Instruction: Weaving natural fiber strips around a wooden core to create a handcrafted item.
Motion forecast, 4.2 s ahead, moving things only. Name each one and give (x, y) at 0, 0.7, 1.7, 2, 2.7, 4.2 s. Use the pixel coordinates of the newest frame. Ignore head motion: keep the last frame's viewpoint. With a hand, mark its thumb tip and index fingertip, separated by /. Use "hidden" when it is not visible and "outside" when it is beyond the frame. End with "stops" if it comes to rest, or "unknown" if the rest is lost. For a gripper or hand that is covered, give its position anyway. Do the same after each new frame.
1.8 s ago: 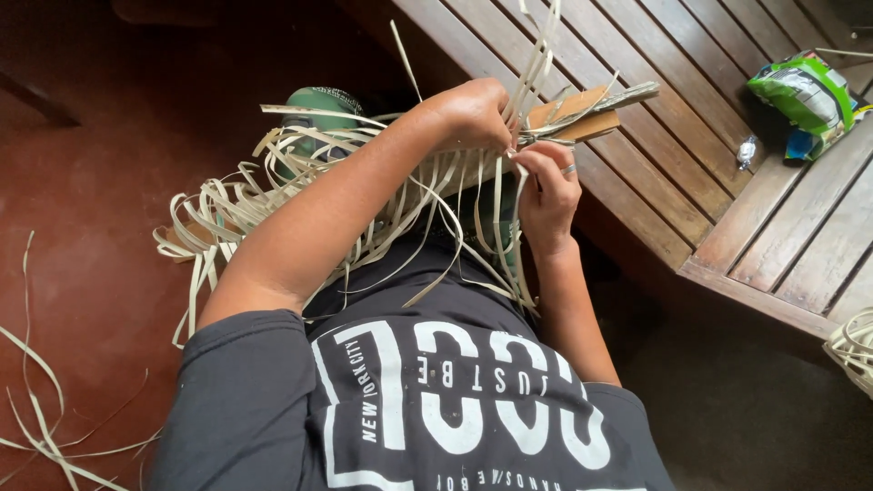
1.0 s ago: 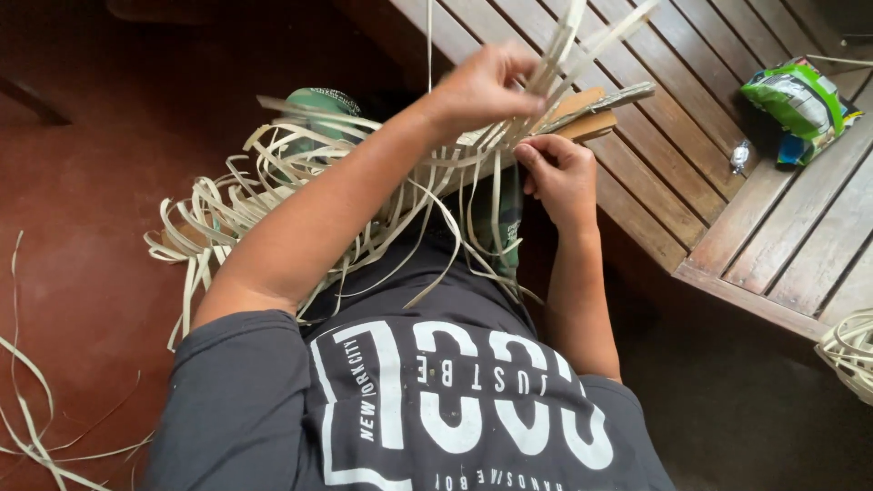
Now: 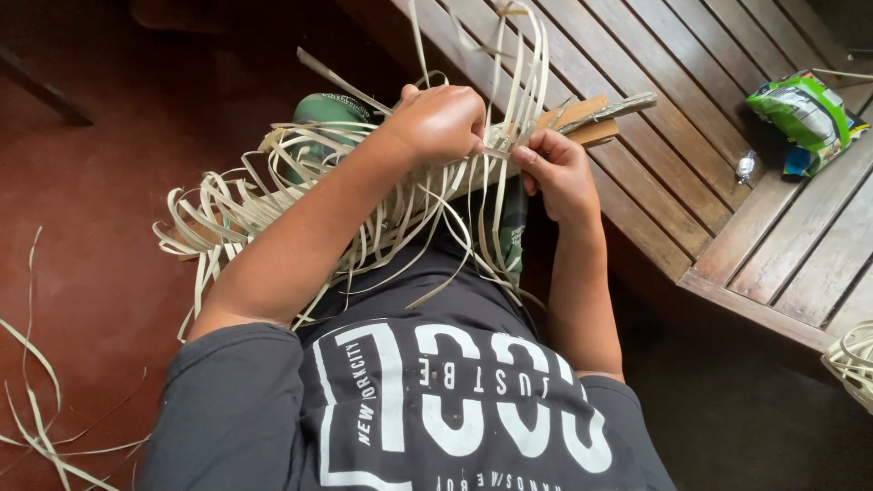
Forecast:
left hand: (483, 151)/(472, 155) (444, 114)/(481, 133) (485, 153)/(475, 164) (492, 158)/(485, 157) (484, 144)/(483, 153) (506, 158)/(508, 157)
right hand: (515, 148)/(525, 159) (502, 134)/(508, 132) (486, 180)/(479, 167) (481, 184)/(490, 179) (541, 151)/(555, 133) (519, 172)/(521, 168)

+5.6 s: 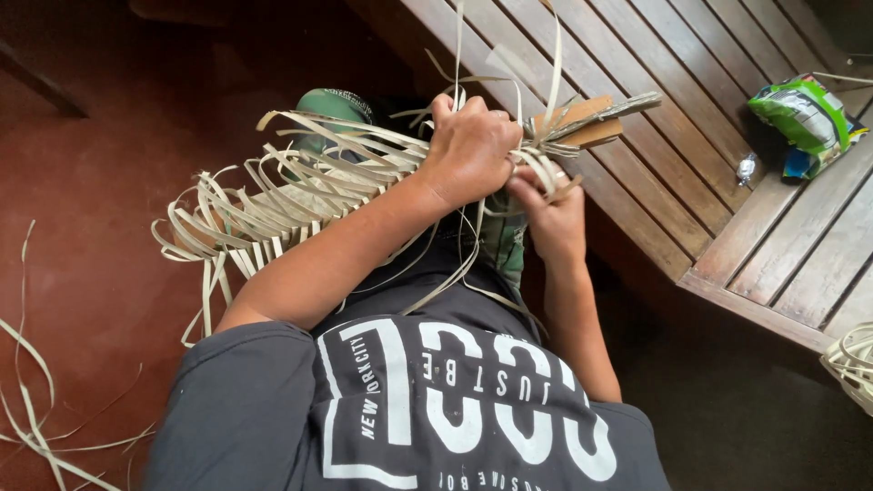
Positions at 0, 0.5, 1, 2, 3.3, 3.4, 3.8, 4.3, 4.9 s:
left hand: (508, 156)/(506, 151) (514, 161)/(510, 162) (516, 158)/(512, 167) (513, 141)/(504, 161) (474, 143)/(476, 159) (461, 143)/(475, 169) (498, 161)/(480, 171) (458, 136)/(465, 155) (470, 158)/(453, 147)
right hand: (502, 184)/(509, 176) (528, 156)/(536, 147) (525, 190)/(532, 192) (610, 207)/(673, 168) (520, 151)/(518, 154) stops

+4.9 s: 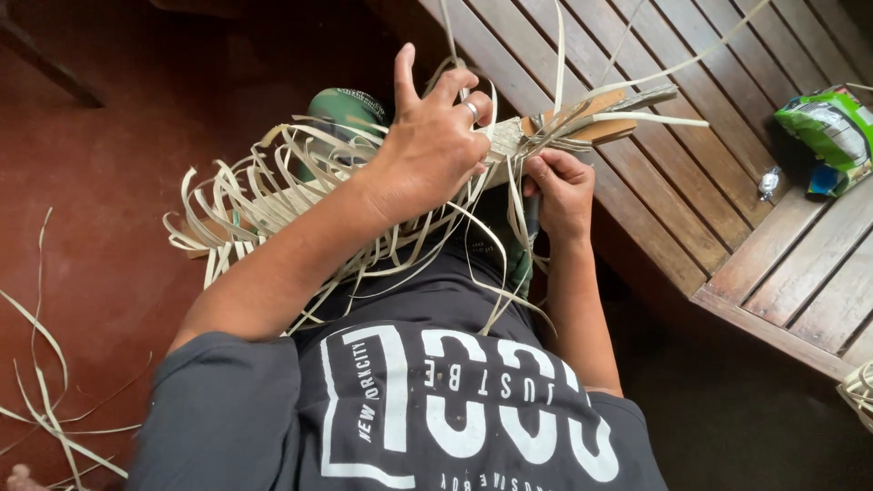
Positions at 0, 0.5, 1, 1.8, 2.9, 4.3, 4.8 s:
left hand: (482, 167)/(466, 155) (447, 152)/(459, 153) (529, 147)/(530, 148) (560, 116)/(554, 128) (521, 138)/(529, 135) outside (501, 114)/(504, 131)

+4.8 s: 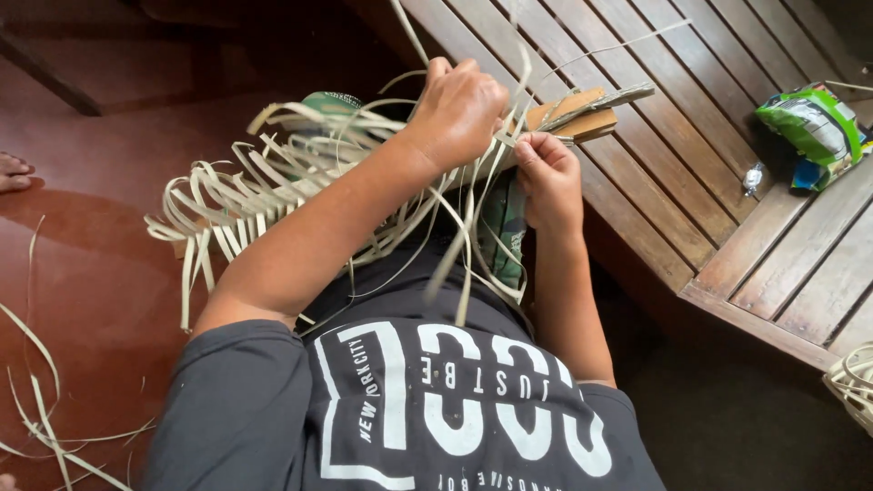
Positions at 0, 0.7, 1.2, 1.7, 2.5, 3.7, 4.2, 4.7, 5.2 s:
left hand: (481, 114)/(485, 130) (489, 140)/(490, 134) (346, 22)/(358, 43) (522, 150)/(492, 138) (517, 154)/(499, 150) (509, 147)/(499, 150) (538, 96)/(506, 99) (487, 150)/(489, 163) (491, 157)/(493, 167)
right hand: (519, 145)/(519, 148) (513, 147)/(515, 150) (512, 151)/(514, 150) (517, 148)/(514, 155) (520, 149)/(521, 156) (524, 111)/(523, 122) (506, 150)/(507, 151) (517, 137)/(535, 156) (512, 132)/(517, 133)

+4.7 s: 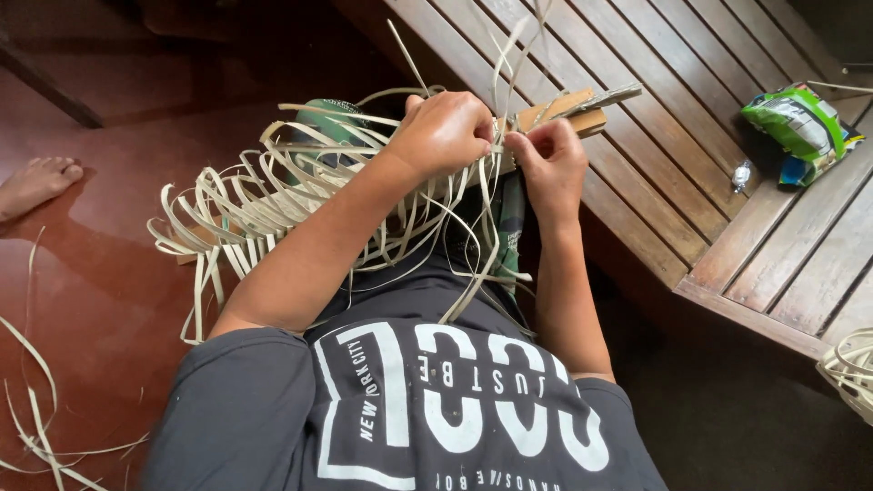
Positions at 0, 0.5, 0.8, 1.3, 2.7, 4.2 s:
right hand: (511, 135)/(530, 153) (506, 130)/(512, 131) (499, 135)/(510, 135) (491, 141)/(495, 137) (496, 167)/(496, 167) (508, 149)/(516, 148)

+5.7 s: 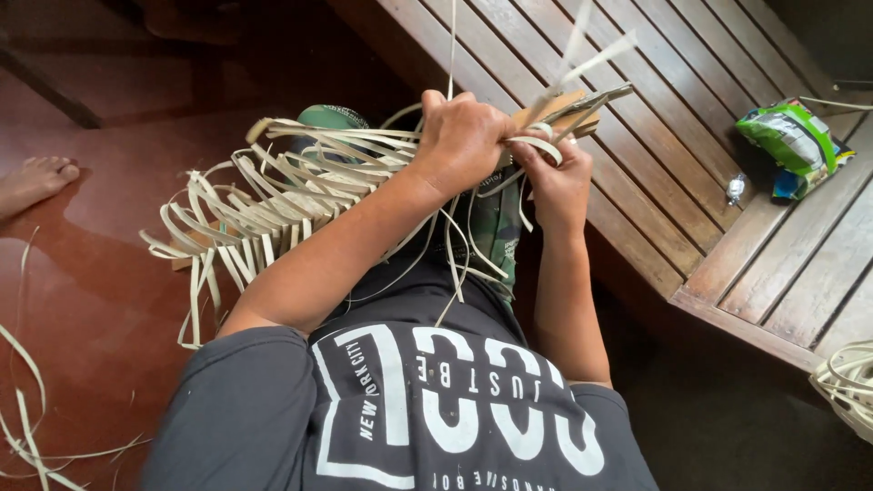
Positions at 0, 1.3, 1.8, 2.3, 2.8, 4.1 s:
left hand: (501, 137)/(504, 155) (495, 125)/(505, 144) (508, 127)/(505, 133) (568, 58)/(529, 49) (465, 137)/(467, 139) (538, 112)/(527, 120)
right hand: (514, 143)/(519, 138) (540, 127)/(543, 130) (553, 150)/(560, 146) (507, 134)/(507, 130) (495, 138)/(498, 138) (498, 150)/(502, 145)

